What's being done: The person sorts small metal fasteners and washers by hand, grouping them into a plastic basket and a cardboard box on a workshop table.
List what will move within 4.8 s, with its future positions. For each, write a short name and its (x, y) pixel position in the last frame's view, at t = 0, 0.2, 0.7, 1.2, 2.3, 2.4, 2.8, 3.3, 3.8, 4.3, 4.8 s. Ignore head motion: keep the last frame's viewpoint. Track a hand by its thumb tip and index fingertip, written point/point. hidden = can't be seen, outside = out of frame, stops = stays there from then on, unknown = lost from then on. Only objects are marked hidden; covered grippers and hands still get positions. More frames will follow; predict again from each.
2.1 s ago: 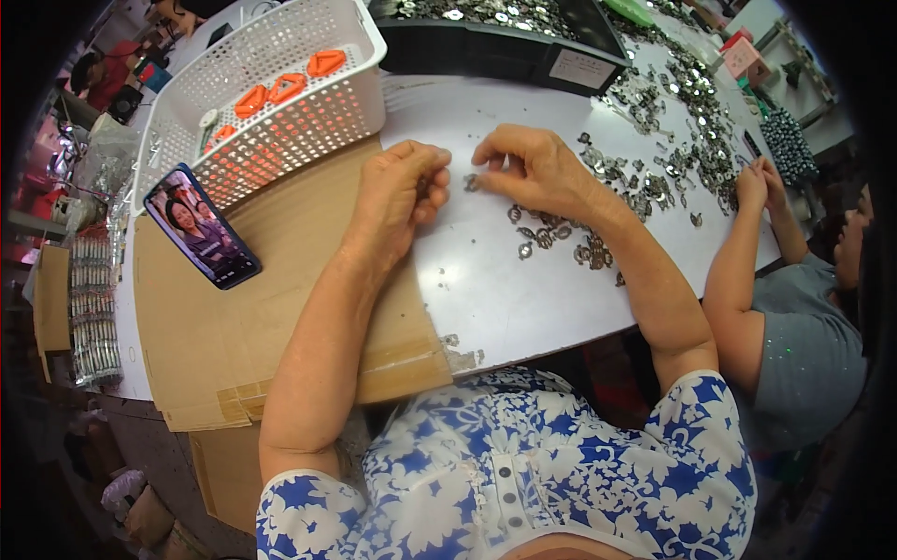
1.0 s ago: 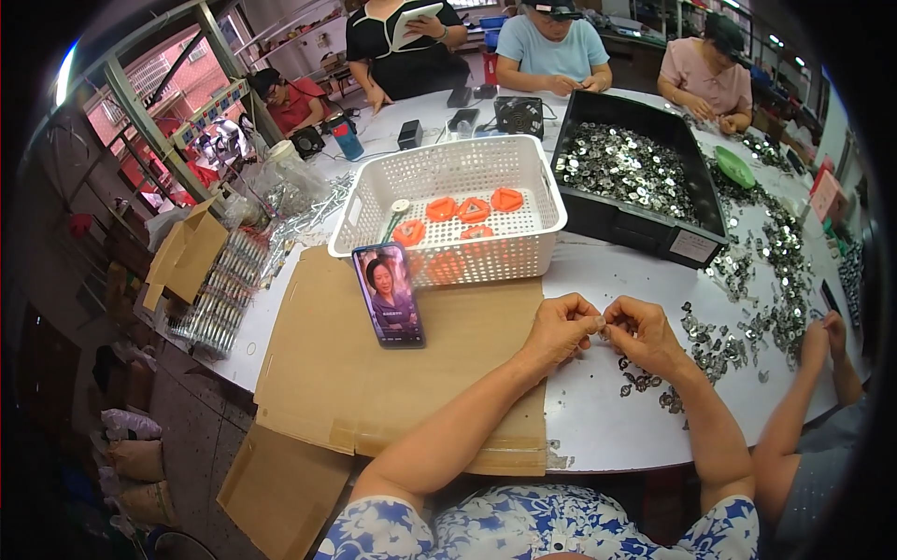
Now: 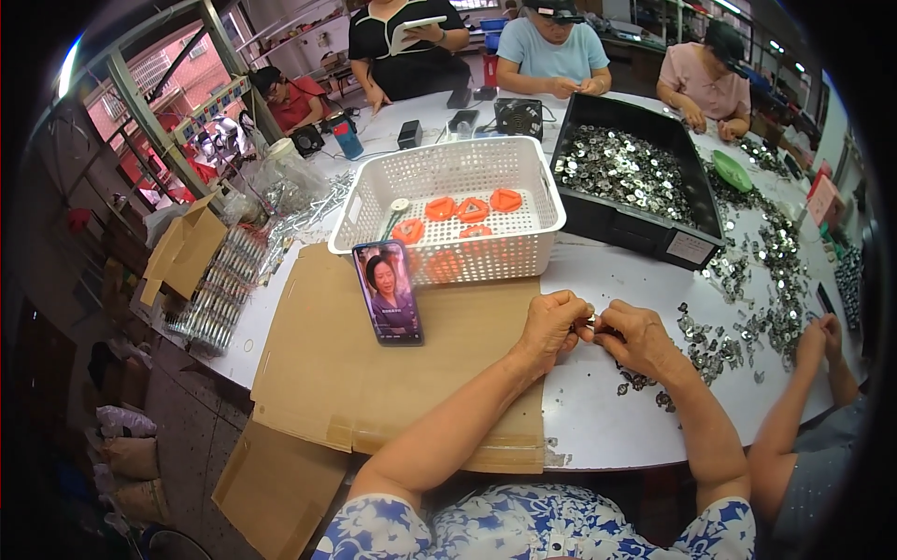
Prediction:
small silver metal fastener: hidden hidden hidden hidden (612, 322) (613, 314) (604, 323) (591, 306) hidden hidden hidden
left hand: (587, 306)/(585, 317) (587, 305)/(586, 311) (595, 327)/(593, 328) (595, 318)/(593, 320) (582, 306)/(584, 307) (587, 312)/(590, 314) (599, 322)/(596, 329) (584, 304)/(579, 315) (595, 317)/(596, 322) stops
right hand: (603, 340)/(607, 332) (611, 333)/(612, 329) (607, 313)/(602, 311) (612, 340)/(613, 329) (614, 314)/(610, 308) (618, 304)/(612, 299) (609, 311)/(603, 308) (629, 353)/(632, 346) (620, 314)/(617, 304) (626, 334)/(628, 317) (638, 346)/(636, 341)

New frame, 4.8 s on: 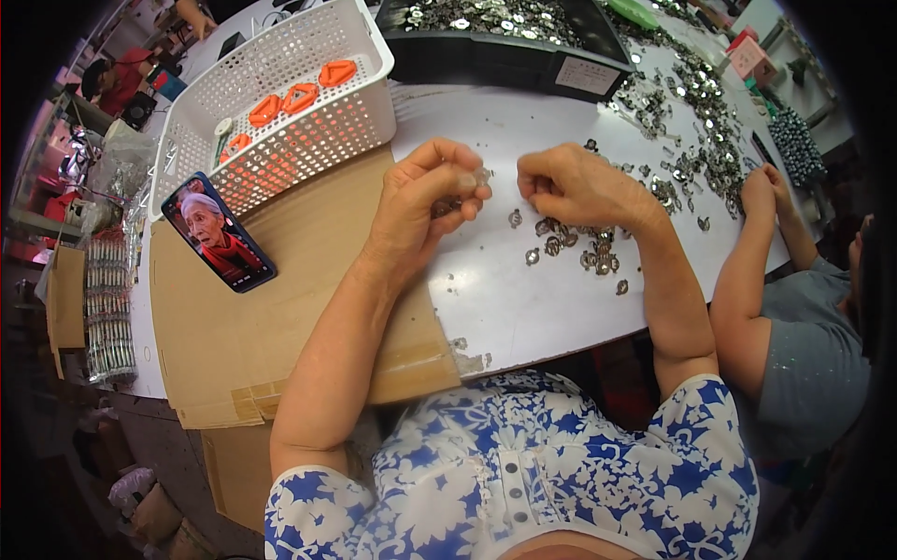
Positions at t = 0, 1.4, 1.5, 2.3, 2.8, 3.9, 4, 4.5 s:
handful of small metal fasteners: (444, 207) (432, 193) (434, 192) (449, 197) hidden (444, 201) stops
left hand: (464, 177)/(471, 168) (447, 153)/(450, 162) (447, 152)/(449, 161) (469, 163)/(472, 175) (492, 186)/(497, 181) (458, 165)/(454, 182) (459, 166)/(454, 182) (466, 169)/(468, 170)
right hand: (544, 199)/(540, 193) (520, 208)/(526, 201) (520, 209)/(527, 202) (520, 200)/(520, 193) (510, 178)/(515, 172) (518, 176)/(514, 178) (515, 175)/(511, 179) (507, 157)/(503, 163)

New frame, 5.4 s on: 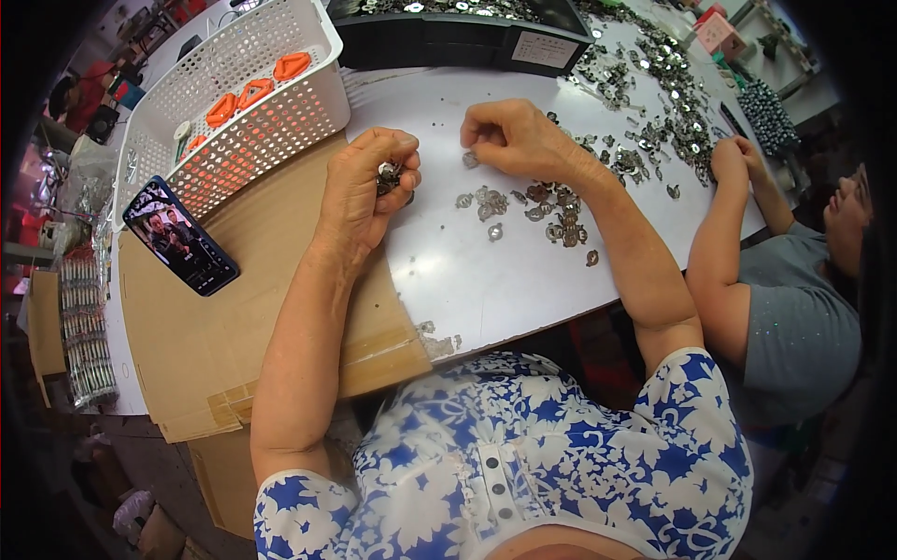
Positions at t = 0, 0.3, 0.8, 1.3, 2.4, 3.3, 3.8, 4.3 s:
handful of small metal fasteners: (388, 176) (411, 190) (371, 169) (390, 175) (396, 181) (394, 184) (413, 196) (415, 202)
small silver metal fastener: (469, 160) (449, 154) hidden hidden hidden hidden hidden hidden
left hand: (403, 140)/(408, 147) (434, 145)/(445, 155) (388, 120)/(396, 122) (415, 137)/(428, 127) (420, 144)/(430, 141) (410, 137)/(416, 157) (442, 167)/(448, 161) (454, 171)/(446, 176)
right hand: (482, 147)/(478, 147) (462, 147)/(453, 140) (422, 210)/(410, 196) (455, 123)/(442, 111) (495, 196)/(488, 178) (491, 196)/(484, 181) (477, 166)/(474, 162) (464, 144)/(463, 144)

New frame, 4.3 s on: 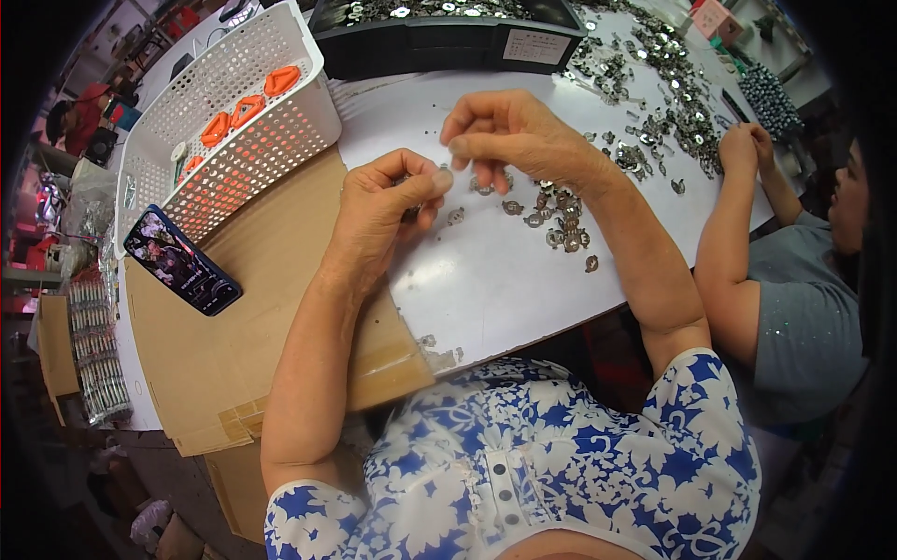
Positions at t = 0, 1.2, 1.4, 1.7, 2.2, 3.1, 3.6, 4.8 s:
handful of small metal fasteners: (409, 214) (370, 176) hidden hidden hidden hidden hidden hidden
small silver metal fastener: hidden hidden hidden hidden hidden outside outside (429, 167)
left hand: (447, 180)/(440, 186) (385, 138)/(390, 149) (340, 141)/(339, 168) (348, 187)/(332, 205) (376, 172)/(367, 186) outside unknown
right hand: (456, 151)/(456, 151) (482, 132)/(482, 128) (478, 132)/(481, 130) (480, 132)/(482, 129) (481, 134)/(481, 132) (481, 130)/(476, 130) (485, 129)/(479, 128) (461, 164)/(462, 149)

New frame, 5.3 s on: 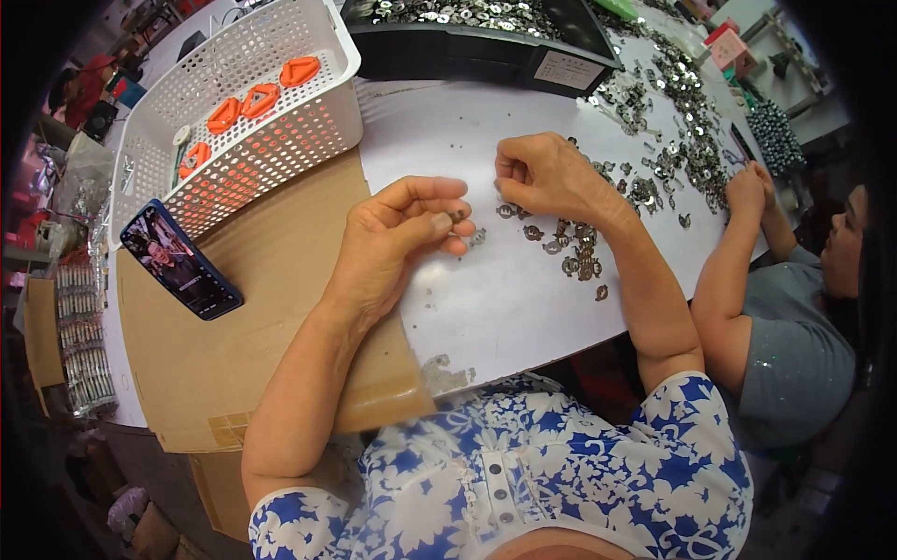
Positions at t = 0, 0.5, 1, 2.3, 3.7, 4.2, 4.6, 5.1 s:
left hand: (447, 218)/(461, 193) (466, 216)/(469, 203) (455, 209)/(452, 223) (410, 193)/(410, 191) (424, 218)/(416, 225) (439, 209)/(445, 213) (432, 207)/(437, 211) (425, 192)/(425, 208)
right hand: (509, 182)/(517, 179) (468, 198)/(472, 203) (484, 212)/(492, 208) (465, 259)/(458, 248) (499, 194)/(505, 194) (482, 215)/(478, 202) (498, 208)/(500, 208) (493, 223)/(498, 211)

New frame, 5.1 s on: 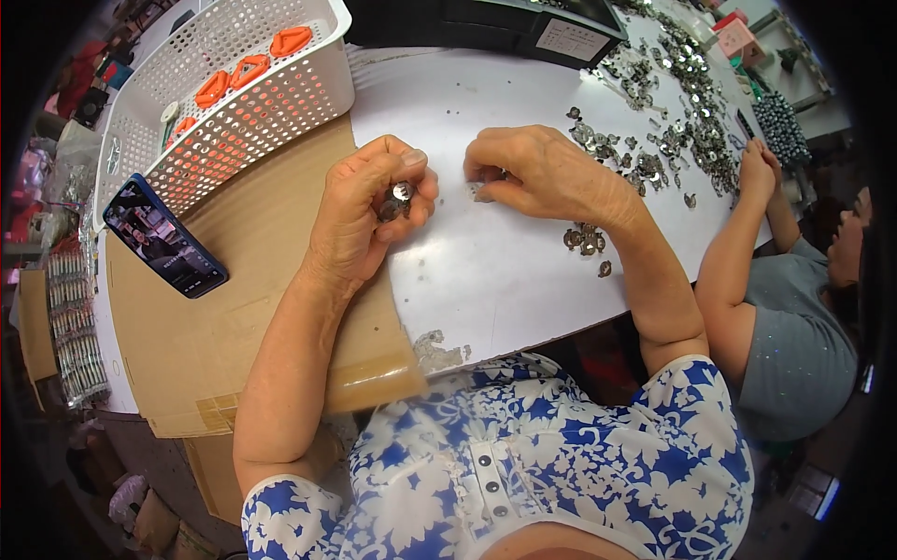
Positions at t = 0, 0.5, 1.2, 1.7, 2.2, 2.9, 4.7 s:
handful of small metal fasteners: (397, 200) (411, 216) (404, 214) (419, 220) (403, 211) (398, 211) (414, 210)
small silver metal fastener: (476, 189) (456, 178) (446, 170) hidden hidden hidden hidden
left hand: (414, 156)/(414, 174) (439, 171)/(445, 182) (433, 177)/(434, 171) (444, 188)/(445, 180) (430, 168)/(427, 181) (426, 166)/(439, 165) (437, 175)/(435, 186)
right hand: (488, 192)/(493, 180) (474, 183)/(491, 176) (492, 158)/(492, 152) (463, 177)/(465, 180) (496, 176)/(501, 167) (496, 175)/(502, 161) (528, 168)/(529, 162)

